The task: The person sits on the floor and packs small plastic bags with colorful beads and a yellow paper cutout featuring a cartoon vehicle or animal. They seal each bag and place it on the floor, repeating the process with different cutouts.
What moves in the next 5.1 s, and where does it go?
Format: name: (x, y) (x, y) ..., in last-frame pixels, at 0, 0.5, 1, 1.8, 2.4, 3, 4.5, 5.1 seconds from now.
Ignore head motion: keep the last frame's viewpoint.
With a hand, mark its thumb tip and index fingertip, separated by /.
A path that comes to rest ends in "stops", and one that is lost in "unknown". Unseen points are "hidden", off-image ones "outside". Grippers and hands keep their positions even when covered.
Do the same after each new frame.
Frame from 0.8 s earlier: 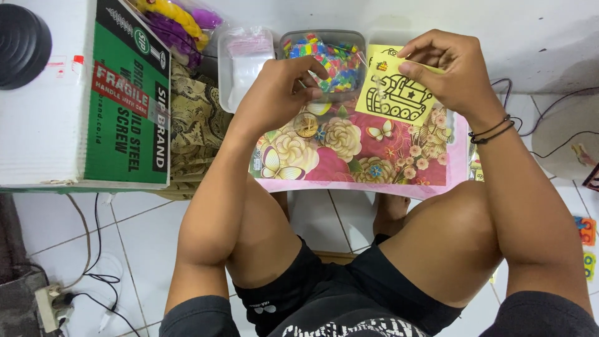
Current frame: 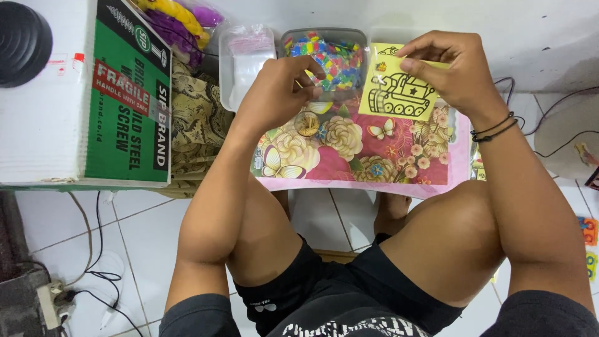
yellow tank picture card: (400, 87) (384, 105) (369, 111) (353, 80) (341, 84) (336, 90) (335, 97) (321, 106)
small clear plastic bag: (325, 94) (334, 99) (347, 91) hidden hidden (345, 80) (343, 89) (333, 100)
left hand: (314, 93)/(321, 79) (322, 110)/(332, 90) (326, 108)/(338, 91) (309, 100)/(316, 73) (307, 98)/(304, 72) (312, 100)/(311, 77) (315, 104)/(315, 82) (311, 104)/(313, 78)
right hand: (403, 67)/(401, 56) (385, 84)/(379, 60) (373, 80)/(365, 53) (380, 73)/(383, 55) (376, 74)/(380, 55) (375, 74)/(372, 60) (368, 82)/(371, 70) (363, 92)/(362, 83)

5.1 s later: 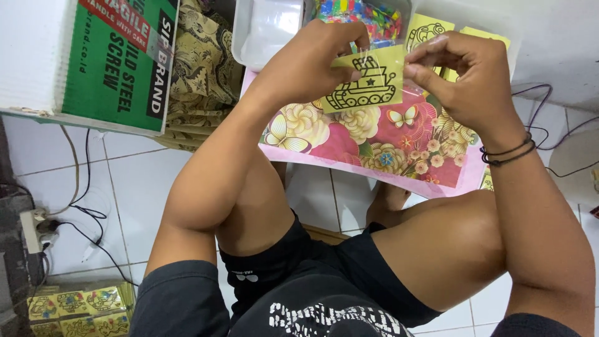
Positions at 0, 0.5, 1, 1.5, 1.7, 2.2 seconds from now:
yellow tank picture card: (361, 82) (344, 66) (354, 52) (352, 60) stops
small clear plastic bag: (376, 78) (366, 59) (371, 47) (369, 54) stops
left hand: (350, 79)/(359, 48) (329, 64)/(336, 36) (338, 52)/(341, 25) (337, 58)/(342, 29) (337, 58)/(345, 30) (333, 58)/(340, 30)
right hand: (412, 73)/(413, 62) (444, 41)/(441, 36) (384, 101)/(377, 82) (347, 112)/(337, 102) (344, 107)/(343, 103) (376, 74)/(387, 83)

